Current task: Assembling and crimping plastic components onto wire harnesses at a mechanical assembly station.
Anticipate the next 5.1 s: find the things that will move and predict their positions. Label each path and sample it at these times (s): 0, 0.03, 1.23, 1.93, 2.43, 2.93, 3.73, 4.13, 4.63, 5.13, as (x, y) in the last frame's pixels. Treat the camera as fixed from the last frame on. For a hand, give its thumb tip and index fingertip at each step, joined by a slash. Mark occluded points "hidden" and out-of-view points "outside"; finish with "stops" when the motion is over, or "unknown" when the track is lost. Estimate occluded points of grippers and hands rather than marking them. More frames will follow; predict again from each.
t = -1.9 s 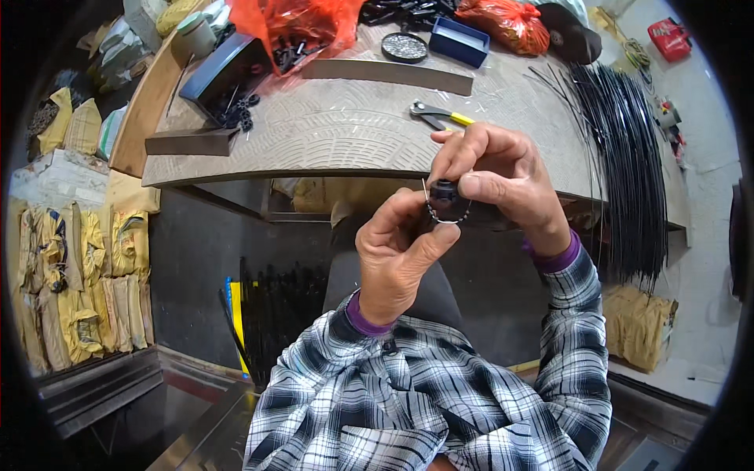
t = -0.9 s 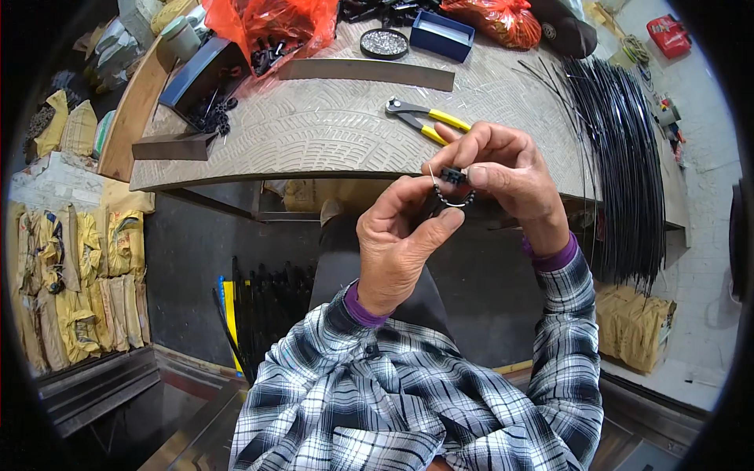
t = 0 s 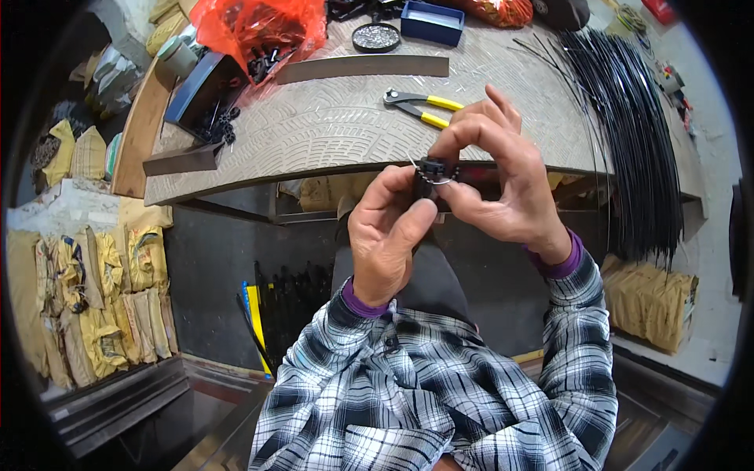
black plastic ring hub: (432, 168) (431, 170) (383, 209) (330, 272) (323, 321) (316, 298) (315, 306) (333, 303) (328, 300) (318, 308)
wire-threaded bundle of black ribs: (429, 187) (429, 189) (389, 233) (344, 288) (337, 327) (332, 304) (331, 306) (348, 302) (344, 300) (329, 316)
left hand: (432, 206)/(423, 172) (432, 208)/(424, 173) (372, 228)/(364, 193) (322, 291)/(322, 259) (306, 336)/(329, 302) (311, 312)/(317, 285) (335, 309)/(316, 277) (356, 308)/(338, 284) (365, 315)/(346, 288) (329, 337)/(341, 294)
right hand: (449, 194)/(448, 161) (451, 193)/(448, 162) (402, 223)/(442, 140) (341, 293)/(353, 276) (347, 331)/(350, 311) (330, 306)/(335, 283) (350, 295)/(334, 284) (357, 293)/(348, 286) (413, 191)/(407, 177) (439, 114)/(451, 102)

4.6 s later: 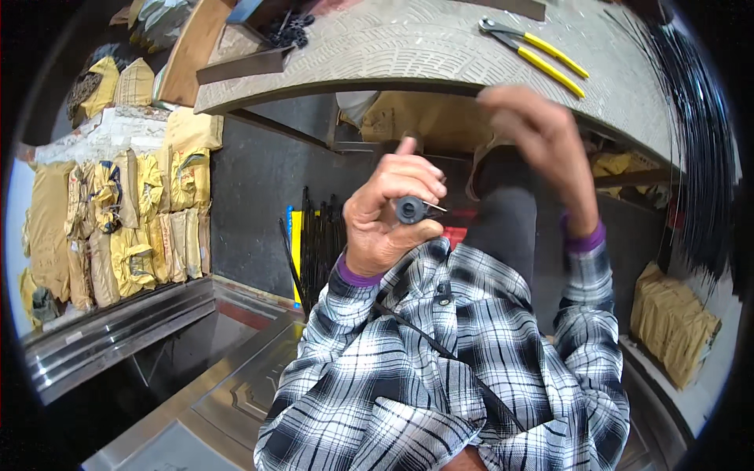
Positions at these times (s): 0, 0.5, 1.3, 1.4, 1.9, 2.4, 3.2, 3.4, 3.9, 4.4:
black plastic ring hub: (409, 210) (398, 215) (407, 189) (415, 192) (439, 247) (452, 239) (444, 247) (446, 229) (418, 189) (423, 204)
wire-threaded bundle of black ribs: (428, 213) (410, 226) (423, 198) (431, 200) (450, 253) (464, 243) (457, 252) (461, 233) (433, 201) (448, 225)
yellow-handled cutting pliers: (523, 45) (528, 41) (504, 182) (508, 186) (512, 260) (521, 235) (515, 263) (515, 230) (474, 203) outside
left hand: (450, 235)/(432, 199) (409, 250)/(426, 204) (411, 208)/(430, 185) (417, 210)/(434, 182) (459, 297)/(474, 227) (479, 290)/(487, 208) (460, 305)/(491, 238) (479, 273)/(481, 207) (423, 202)/(445, 167) (420, 222)/(452, 187)
right hand: (511, 118)/(507, 101) (537, 55)/(550, 47) (508, 146)/(490, 138) (513, 163)/(497, 143) (544, 296)/(524, 254) (555, 247)/(542, 224) (544, 302)/(527, 251) (541, 253)/(534, 220) (490, 227)/(491, 215) outside

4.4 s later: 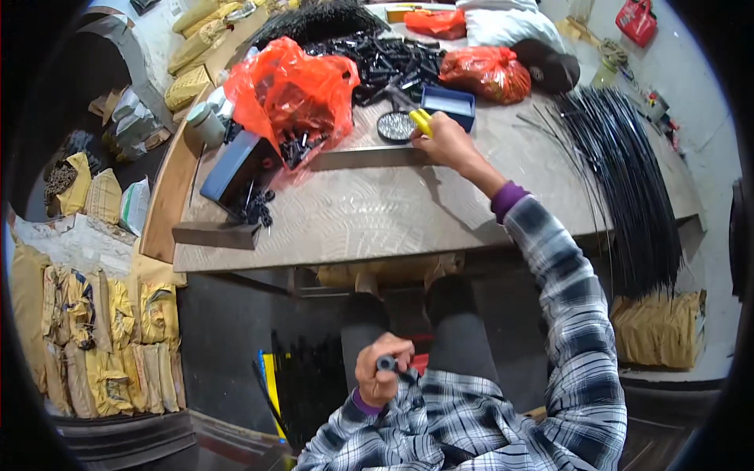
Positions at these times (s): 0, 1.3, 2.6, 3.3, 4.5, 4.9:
black plastic ring hub: (385, 364) (387, 356) (390, 391) (358, 377) (383, 385) (381, 371)
wire-threaded bundle of black ribs: (406, 374) (402, 357) (403, 395) (370, 383) (393, 389) (392, 376)
yellow-handled cutting pliers: (415, 115) (460, 292) (465, 353) (417, 360) (453, 377) (444, 350)
left hand: (386, 380)/(404, 344) (378, 377)/(404, 332) (395, 409)/(401, 368) (345, 394)/(379, 357) (375, 405)/(405, 369) (370, 392)/(384, 342)
right hand: (417, 144)/(421, 138) (411, 334)/(417, 324) (400, 387)/(403, 377) (449, 344)/(428, 337) (498, 382)/(474, 374) (474, 355)/(459, 340)

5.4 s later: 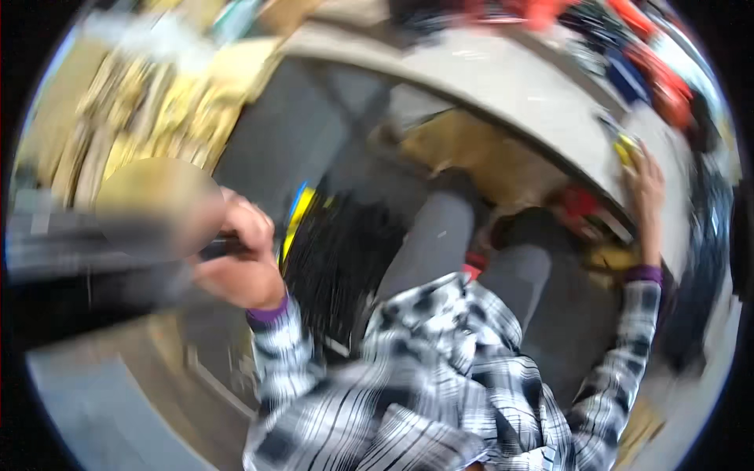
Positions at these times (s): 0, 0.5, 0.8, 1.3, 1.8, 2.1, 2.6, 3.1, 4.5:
handful of loose black ribs: hidden hidden (688, 209) (701, 219) hidden hidden (647, 48) (619, 83) (634, 99)
left hand: (197, 275)/(213, 206) (380, 210)/(369, 188) (421, 218)/(412, 189) (427, 220)/(418, 189) (427, 220)/(420, 190) (456, 220)/(456, 200) (678, 96)/(678, 105) (636, 75)/(639, 93) (653, 71)/(652, 65)
right hand: (626, 163)/(628, 145) (668, 236)/(688, 232) (676, 227)/(680, 228) (700, 220)/(700, 228) unknown

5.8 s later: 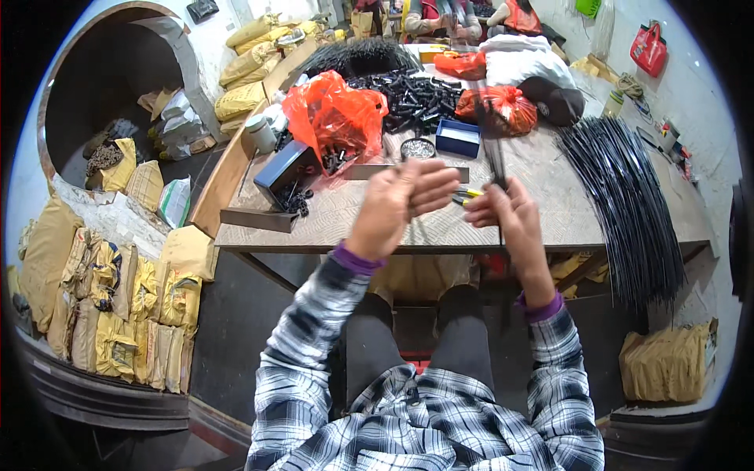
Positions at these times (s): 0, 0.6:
handful of loose black ribs: (495, 165) (422, 176)
left hand: (409, 155)/(439, 163) (430, 172)/(446, 162)
right hand: (493, 187)/(484, 188) (446, 210)/(437, 207)

